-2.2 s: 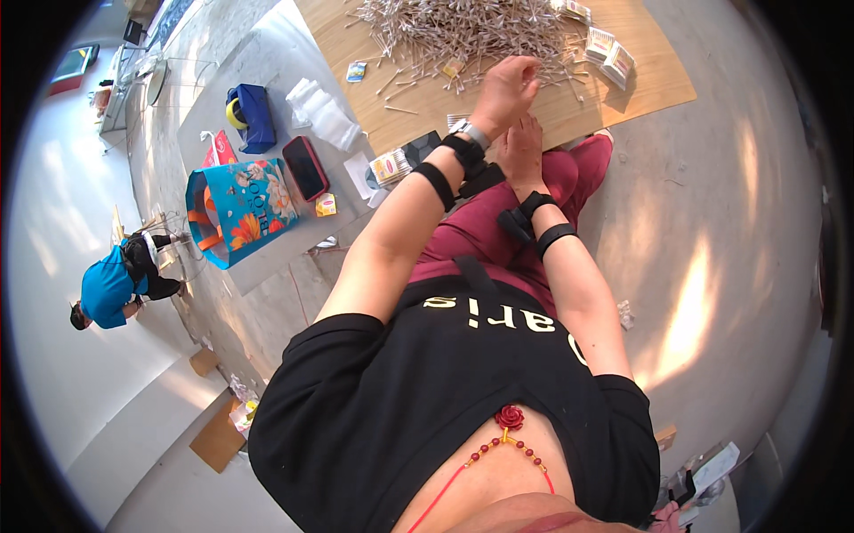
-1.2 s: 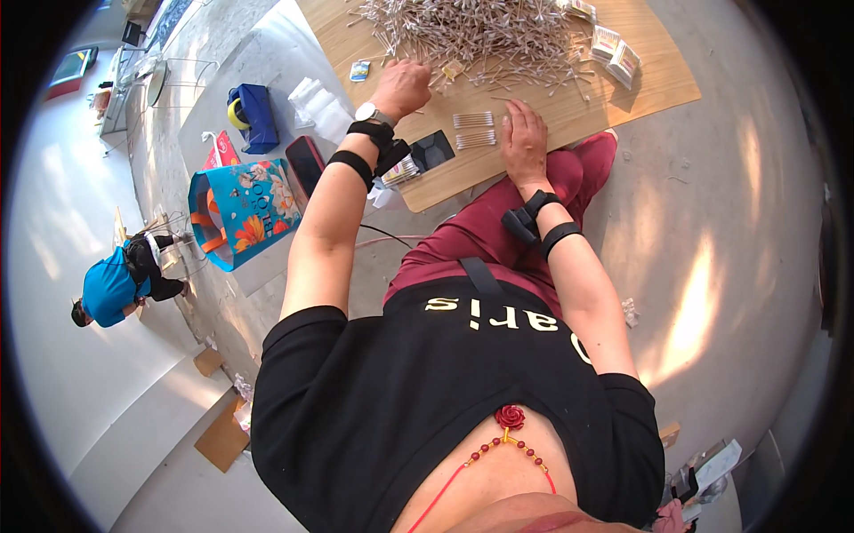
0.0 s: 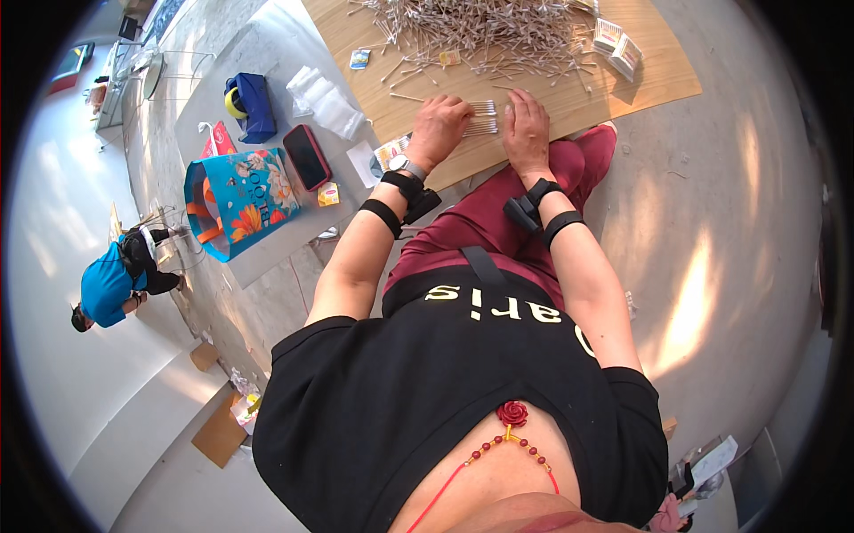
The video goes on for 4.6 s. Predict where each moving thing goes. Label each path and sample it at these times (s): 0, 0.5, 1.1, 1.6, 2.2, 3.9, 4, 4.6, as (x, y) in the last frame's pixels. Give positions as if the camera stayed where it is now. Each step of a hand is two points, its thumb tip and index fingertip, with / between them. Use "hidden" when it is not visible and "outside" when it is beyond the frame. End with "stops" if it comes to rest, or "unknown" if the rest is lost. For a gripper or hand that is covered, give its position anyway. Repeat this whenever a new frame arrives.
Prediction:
left hand: (470, 119)/(470, 115) (477, 141)/(439, 98) (480, 137)/(445, 99) unknown

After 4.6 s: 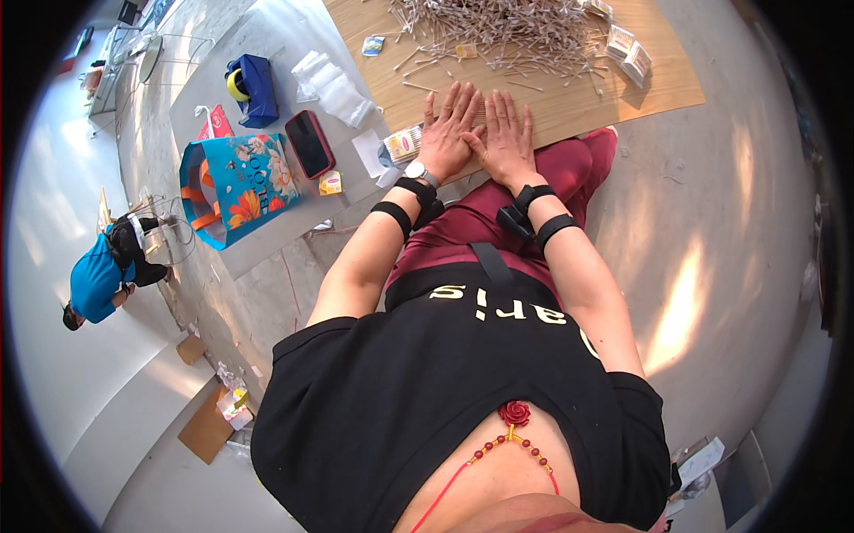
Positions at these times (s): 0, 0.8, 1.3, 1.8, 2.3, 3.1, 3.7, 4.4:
bunch of cotton swabs: (482, 113) (481, 114) (478, 114) (479, 115) (477, 115) (439, 129) stops
left hand: (483, 130)/(478, 94) (449, 130)/(427, 91) (463, 101)/(446, 79) (470, 98)/(463, 77) (418, 111)/(412, 87) (428, 147)/(392, 121) (427, 147)/(392, 122) (428, 149)/(399, 123)

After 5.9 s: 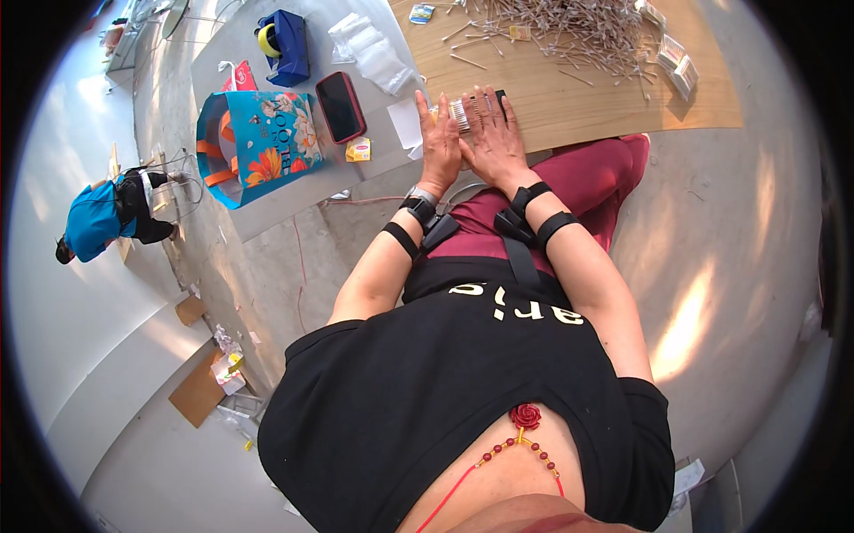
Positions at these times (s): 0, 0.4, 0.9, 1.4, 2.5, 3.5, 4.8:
left hand: (454, 121)/(444, 98) (453, 121)/(446, 98) (456, 122)/(443, 98) (458, 123)/(443, 99) (461, 124)/(438, 98) (461, 45)/(455, 43) (444, 8)/(443, 6)
right hand: (457, 141)/(463, 97) (455, 138)/(448, 99) (467, 137)/(485, 89) (463, 144)/(477, 93) (459, 145)/(465, 99) (535, 103)/(535, 84) (553, 101)/(557, 95)

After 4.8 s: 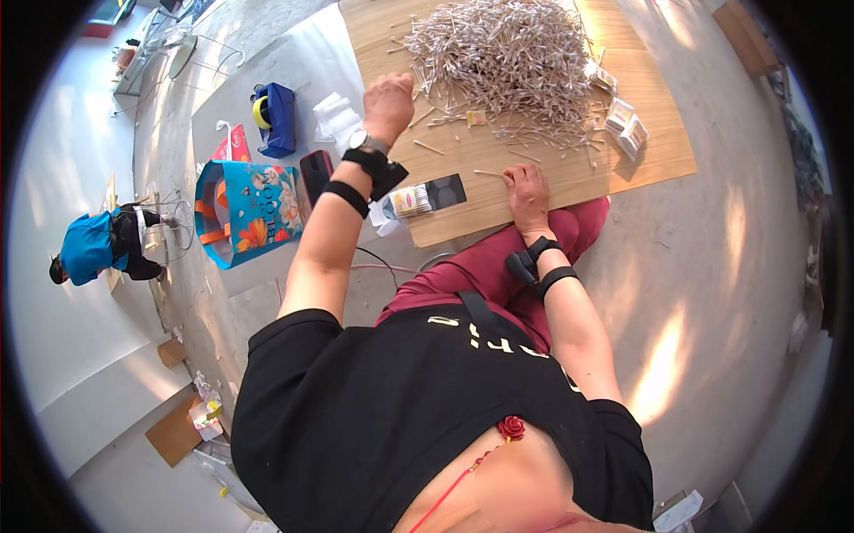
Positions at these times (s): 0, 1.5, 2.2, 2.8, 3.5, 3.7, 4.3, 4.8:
left hand: (409, 95)/(409, 92) (433, 107)/(422, 106) (469, 156)/(469, 153) (473, 157)/(468, 146) (462, 155)/(465, 150) (472, 163)/(478, 157) (463, 160)/(467, 149) (499, 139)/(499, 115)
right hand: (505, 178)/(508, 172) (496, 177)/(509, 161) (500, 176)/(510, 163) (502, 174)/(511, 162) (519, 170)/(522, 161) stops

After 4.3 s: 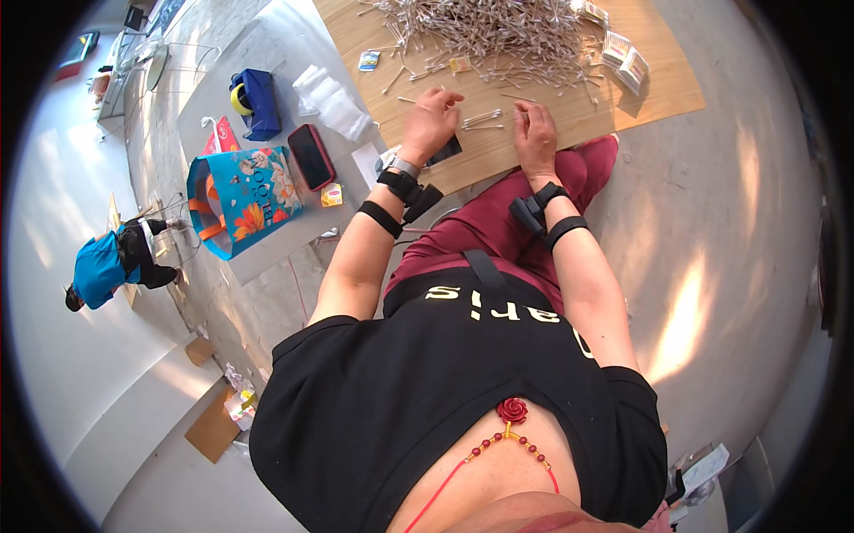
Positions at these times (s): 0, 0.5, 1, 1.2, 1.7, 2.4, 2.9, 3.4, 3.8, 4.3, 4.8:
left hand: (455, 110)/(458, 99) (490, 85)/(486, 60) (501, 28)/(521, 12) (470, 17)/(483, 5) (488, 69)/(477, 48) (451, 80)/(447, 71) (503, 112)/(497, 106) (476, 105)/(470, 102) (456, 113)/(450, 111) (470, 120)/(467, 116) (475, 128)/(482, 125)
right hand: (517, 113)/(518, 105) (519, 114)/(520, 106) (516, 113)/(517, 105) (514, 114)/(515, 105) (516, 111)/(518, 104) (521, 112)/(523, 103) (533, 114)/(537, 105) (536, 115)/(538, 103) (538, 107)/(544, 104) (522, 109)/(530, 108) (509, 106)/(507, 104)

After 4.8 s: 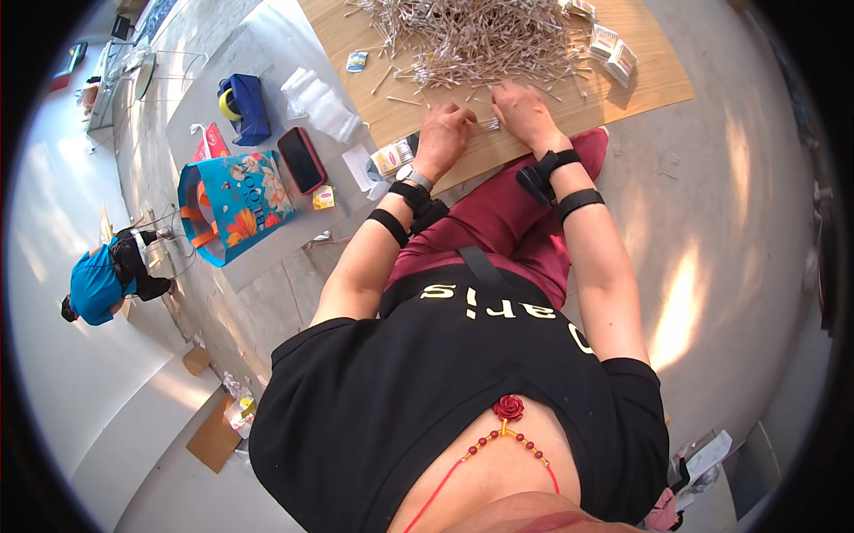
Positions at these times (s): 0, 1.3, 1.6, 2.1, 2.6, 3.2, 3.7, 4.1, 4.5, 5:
left hand: (465, 125)/(472, 121) (448, 117)/(442, 116) (464, 112)/(460, 112) (450, 114)/(449, 112) (463, 85)/(463, 80) (465, 88)/(463, 86) (467, 93)/(466, 90) (463, 110)/(467, 107) (453, 119)/(459, 117) (458, 104)/(462, 98)
right hand: (498, 102)/(496, 100) (504, 84)/(503, 80) (492, 96)/(489, 92) (484, 111)/(485, 108) (500, 75)/(495, 69) (510, 73)/(510, 69) (525, 80)/(525, 77) (493, 98)/(491, 95) (483, 108)/(483, 104) (501, 85)/(501, 78)

